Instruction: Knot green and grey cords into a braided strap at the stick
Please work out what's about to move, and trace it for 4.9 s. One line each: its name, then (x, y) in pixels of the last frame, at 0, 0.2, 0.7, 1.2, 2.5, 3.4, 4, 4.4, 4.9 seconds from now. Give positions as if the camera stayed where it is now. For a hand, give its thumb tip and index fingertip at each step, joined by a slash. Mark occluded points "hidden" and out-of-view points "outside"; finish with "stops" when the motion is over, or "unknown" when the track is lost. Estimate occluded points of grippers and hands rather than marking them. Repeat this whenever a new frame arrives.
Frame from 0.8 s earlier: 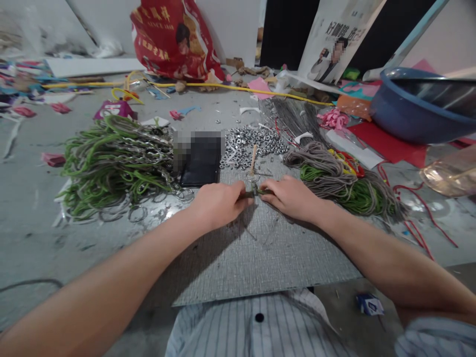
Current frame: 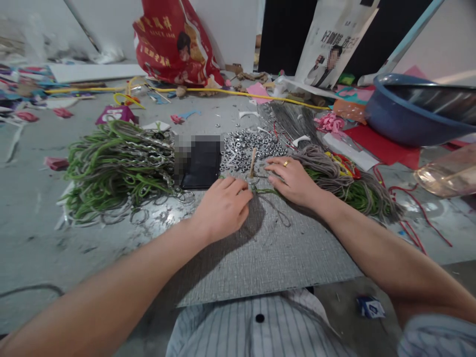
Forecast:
left hand: (246, 202)/(248, 201) (253, 210)/(252, 206) (254, 209)/(252, 208) (245, 206)/(250, 206) (243, 203)/(249, 206) (251, 193)/(253, 192) (262, 201)/(256, 210) (257, 190)/(256, 203) (254, 192)/(262, 205)
right hand: (270, 178)/(263, 172) (267, 169)/(262, 165) (262, 158)/(258, 158) (260, 200)/(253, 183) (267, 190)/(262, 186) (274, 179)/(278, 182) (273, 178)/(274, 182) (279, 171)/(276, 167) (262, 196)/(253, 197)

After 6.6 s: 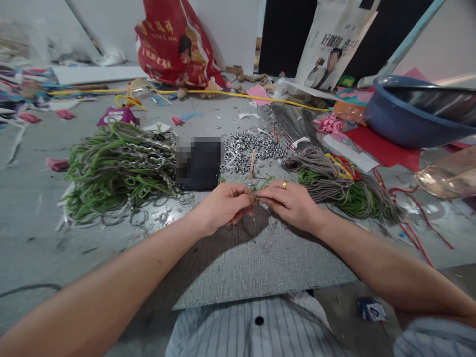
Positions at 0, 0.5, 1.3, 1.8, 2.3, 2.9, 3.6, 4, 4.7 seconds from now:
green and grey cord strap: (256, 195) (258, 193) (259, 195) (256, 195) (256, 194) (254, 194) (253, 195) (248, 199) (238, 199)
left hand: (255, 198)/(253, 209) (258, 195)/(251, 210) (253, 203)/(254, 206) (246, 203)/(251, 205) (249, 203)/(252, 205) (250, 202)/(253, 206) (243, 204)/(246, 209) (223, 211)/(224, 216) (222, 192)/(224, 193)
right hand: (262, 200)/(255, 200) (262, 197)/(257, 199) (263, 198)/(261, 201) (263, 200)/(263, 203) (261, 199)/(261, 203) (257, 202)/(256, 203) (258, 206)/(257, 202) (260, 206)/(259, 204) (255, 224)/(242, 209)

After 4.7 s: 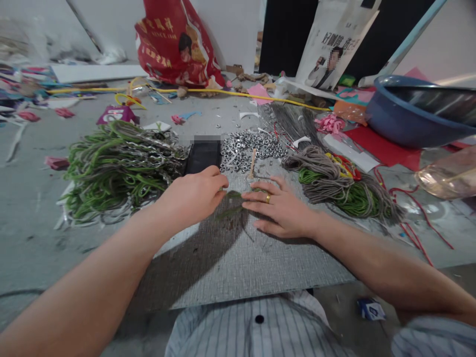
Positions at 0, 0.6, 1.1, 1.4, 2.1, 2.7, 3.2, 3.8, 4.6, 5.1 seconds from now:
green and grey cord strap: (238, 198) (240, 194) (249, 196) (250, 195) (256, 194) stops
left hand: (223, 191)/(224, 192) (235, 185)/(233, 191) (250, 186)/(246, 191) (241, 183)/(239, 188) (254, 199)/(262, 193) (254, 202)/(253, 206) (249, 202)/(253, 206) (249, 205)/(251, 209) (250, 203)/(251, 207) (251, 207)/(254, 204)
right hand: (255, 223)/(242, 208) (252, 228)/(243, 214) (249, 209)/(254, 205) (261, 195)/(261, 200) (258, 196)/(259, 201) (258, 201)/(260, 204) (258, 207)/(258, 197) (260, 207)/(258, 202) (259, 204)/(259, 206) (260, 204)/(259, 208)

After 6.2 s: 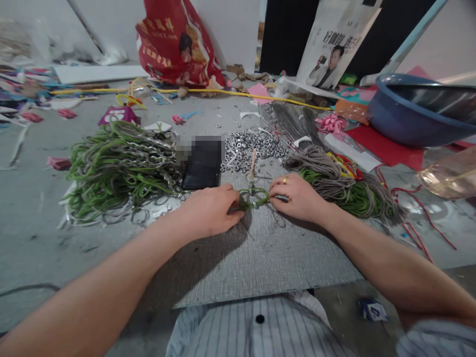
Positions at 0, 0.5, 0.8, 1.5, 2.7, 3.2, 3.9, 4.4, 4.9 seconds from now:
left hand: (239, 212)/(232, 209) (231, 211)/(229, 216) (230, 212)/(227, 218) (258, 203)/(258, 202) (241, 215)/(234, 215) (234, 215)/(233, 217) (238, 206)/(247, 207) (254, 206)/(258, 201) (248, 206)/(252, 206)
right hand: (270, 198)/(270, 202) (275, 197)/(274, 200) (281, 191)/(282, 194) (272, 200)/(271, 204) (261, 221)/(249, 218) (257, 228)/(242, 223) (266, 220)/(257, 222) (272, 217)/(264, 218) (265, 209)/(267, 212)

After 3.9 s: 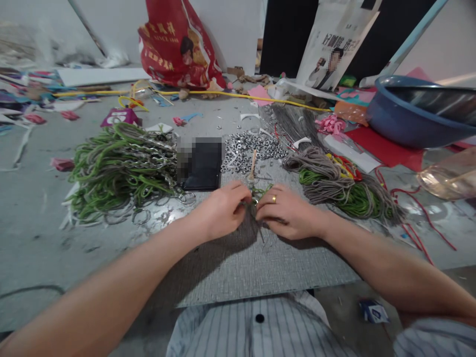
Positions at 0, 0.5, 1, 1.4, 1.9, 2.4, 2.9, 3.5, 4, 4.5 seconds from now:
left hand: (238, 206)/(248, 208) (254, 207)/(258, 202) (248, 207)/(252, 207) (253, 208)/(251, 209) (252, 207)/(253, 210) (251, 208)/(253, 209) (249, 209)/(253, 206) (249, 209)/(252, 205) (247, 209)/(254, 202) (263, 219)/(268, 212)
right hand: (266, 221)/(257, 223) (272, 217)/(264, 218) (265, 209)/(267, 213) (257, 197)/(256, 200) (259, 209)/(253, 203) (257, 203)/(259, 207) (260, 212)/(258, 194) (275, 226)/(257, 184) (265, 203)/(258, 183) (259, 191)/(258, 193)

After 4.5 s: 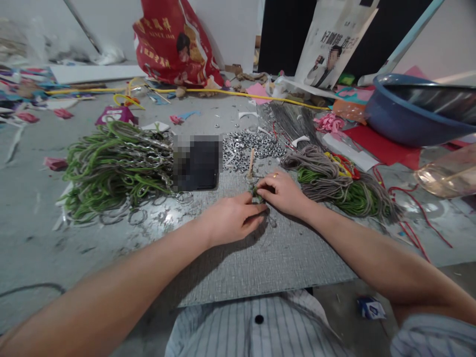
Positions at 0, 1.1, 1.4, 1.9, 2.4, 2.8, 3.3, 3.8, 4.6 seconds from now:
left hand: (261, 219)/(266, 211) (244, 202)/(249, 206) (244, 199)/(249, 202) (245, 199)/(251, 200) (250, 198)/(249, 203) (250, 200)/(250, 204) (250, 202)/(252, 205) (250, 201)/(257, 203) (251, 205)/(254, 209)
right hand: (257, 191)/(256, 192) (265, 196)/(255, 197) (248, 225)/(238, 225) (257, 193)/(255, 196) (254, 195)/(254, 193) (253, 207)/(256, 203) (256, 199)/(258, 201) (257, 202)/(259, 202) (261, 206)/(261, 201)

